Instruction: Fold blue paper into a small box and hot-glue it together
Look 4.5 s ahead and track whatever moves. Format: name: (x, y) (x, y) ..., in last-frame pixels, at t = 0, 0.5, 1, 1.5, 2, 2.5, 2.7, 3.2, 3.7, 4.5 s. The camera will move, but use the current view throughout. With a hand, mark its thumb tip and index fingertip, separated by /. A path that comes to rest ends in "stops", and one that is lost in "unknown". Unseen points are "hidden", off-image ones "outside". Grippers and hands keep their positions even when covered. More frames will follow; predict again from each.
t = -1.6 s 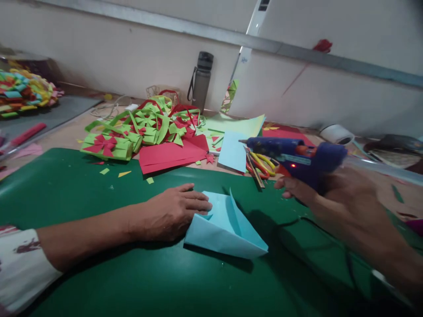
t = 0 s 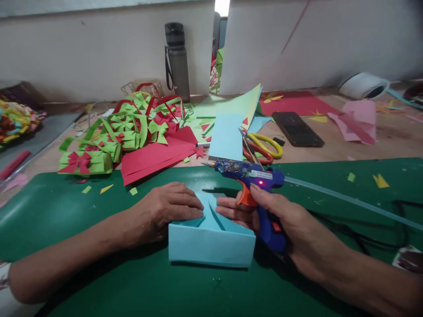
folded light blue paper box: (211, 233) (210, 232) (210, 233) (210, 236) (210, 233) (211, 234) (210, 234) (209, 234) (213, 221) (218, 204)
blue hot glue gun: (254, 180) (251, 182) (250, 180) (237, 174) (240, 175) (233, 171) (234, 170) (239, 169) (298, 150) (286, 149)
left hand: (194, 228)/(207, 221) (193, 225)/(207, 219) (199, 226)/(210, 220) (199, 228)/(209, 220) (196, 220)/(201, 214) (191, 222)/(205, 214) (193, 219)/(201, 216) (196, 217)/(205, 212) (194, 217)/(209, 201) (193, 201)/(212, 185)
right hand: (245, 185)/(235, 199) (245, 186)/(233, 201) (240, 185)/(229, 201) (225, 179)/(222, 193) (233, 184)/(229, 199) (224, 177)/(221, 191) (225, 176)/(220, 190) (227, 178)/(225, 189) (281, 167)/(278, 178) (305, 156)/(285, 141)

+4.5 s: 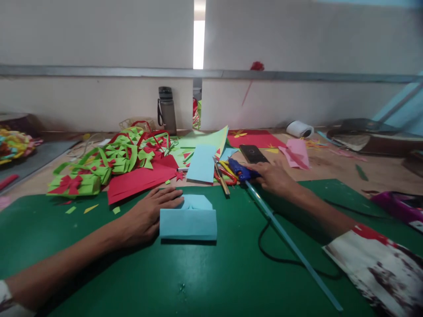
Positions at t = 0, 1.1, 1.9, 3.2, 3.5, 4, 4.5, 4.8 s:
folded light blue paper box: (189, 218) (182, 202) (191, 230) (194, 235) (192, 241) (192, 244) (191, 256) (194, 243)
left hand: (168, 216)/(185, 202) (163, 203)/(169, 208) (173, 219)/(159, 242) (166, 230)/(153, 262) (168, 233)/(146, 255) (170, 238)/(149, 261) (177, 243)/(154, 264) (175, 262)/(186, 256)
right hand: (256, 178)/(242, 167) (207, 214)/(210, 218) (207, 207)/(205, 201) (205, 205)/(212, 216) (202, 213)/(205, 212) (206, 231)/(194, 198) (196, 230)/(205, 240) (199, 218)/(207, 232)

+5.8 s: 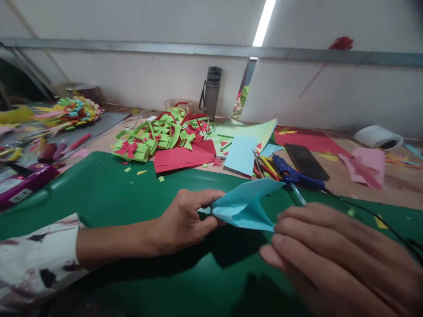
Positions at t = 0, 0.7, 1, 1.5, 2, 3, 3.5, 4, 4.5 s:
folded light blue paper box: (246, 206) (235, 204) (233, 202) (228, 201) (228, 202) (229, 204) (228, 210) (231, 204) (232, 194)
left hand: (224, 218)/(230, 211) (219, 209)/(224, 215) (215, 211)/(215, 219) (212, 212)/(211, 221) (209, 216)/(199, 227) (208, 220)/(204, 234) (212, 218)/(208, 232) (214, 215)/(215, 227) (235, 207)/(228, 215)

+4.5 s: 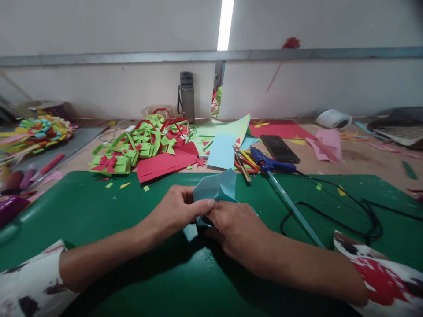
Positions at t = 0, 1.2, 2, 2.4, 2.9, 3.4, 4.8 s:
folded light blue paper box: (214, 190) (215, 189) (218, 196) (222, 197) (219, 198) (218, 199) (222, 186)
left hand: (215, 202)/(211, 211) (203, 204)/(211, 202) (207, 195)/(205, 197) (209, 195)/(210, 202) (209, 194)/(212, 200) (205, 195)/(211, 198) (202, 197)/(209, 187)
right hand: (209, 229)/(201, 218) (215, 222)/(203, 209) (223, 189)/(209, 155) (222, 188)/(206, 167) (228, 184)/(209, 164) (232, 186)/(211, 167) (233, 172)/(220, 153)

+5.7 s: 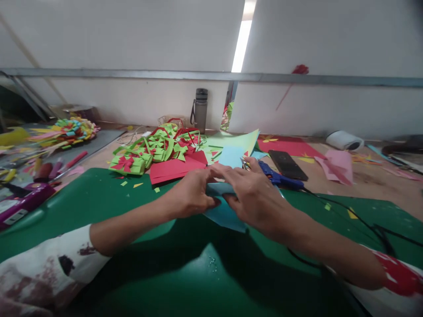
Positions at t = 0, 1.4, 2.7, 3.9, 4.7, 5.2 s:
folded light blue paper box: (223, 206) (215, 201) (214, 205) (216, 212) stops
left hand: (218, 201)/(230, 189) (213, 201)/(207, 192) (213, 204)/(214, 184) (214, 209)/(215, 195) (216, 208)/(212, 197) (215, 205)/(209, 190)
right hand: (228, 190)/(211, 171) (231, 204)/(234, 212) (227, 213)/(224, 202) (219, 204)/(215, 183) (229, 213)/(219, 191) (244, 225)/(255, 234)

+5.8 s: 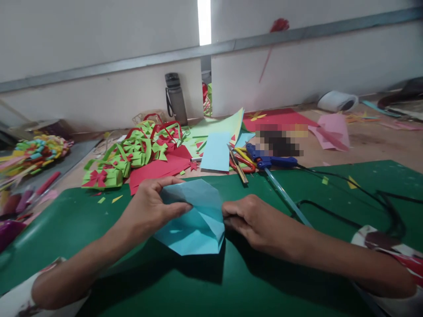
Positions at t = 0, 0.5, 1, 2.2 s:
folded light blue paper box: (193, 217) (197, 213) (205, 211) (210, 205)
left hand: (192, 206)/(187, 192) (193, 202)/(197, 196) (197, 204)/(205, 191) (201, 202)/(213, 185)
right hand: (228, 220)/(232, 235) (211, 217)/(213, 168) (219, 208)/(203, 177) (220, 200)/(204, 178)

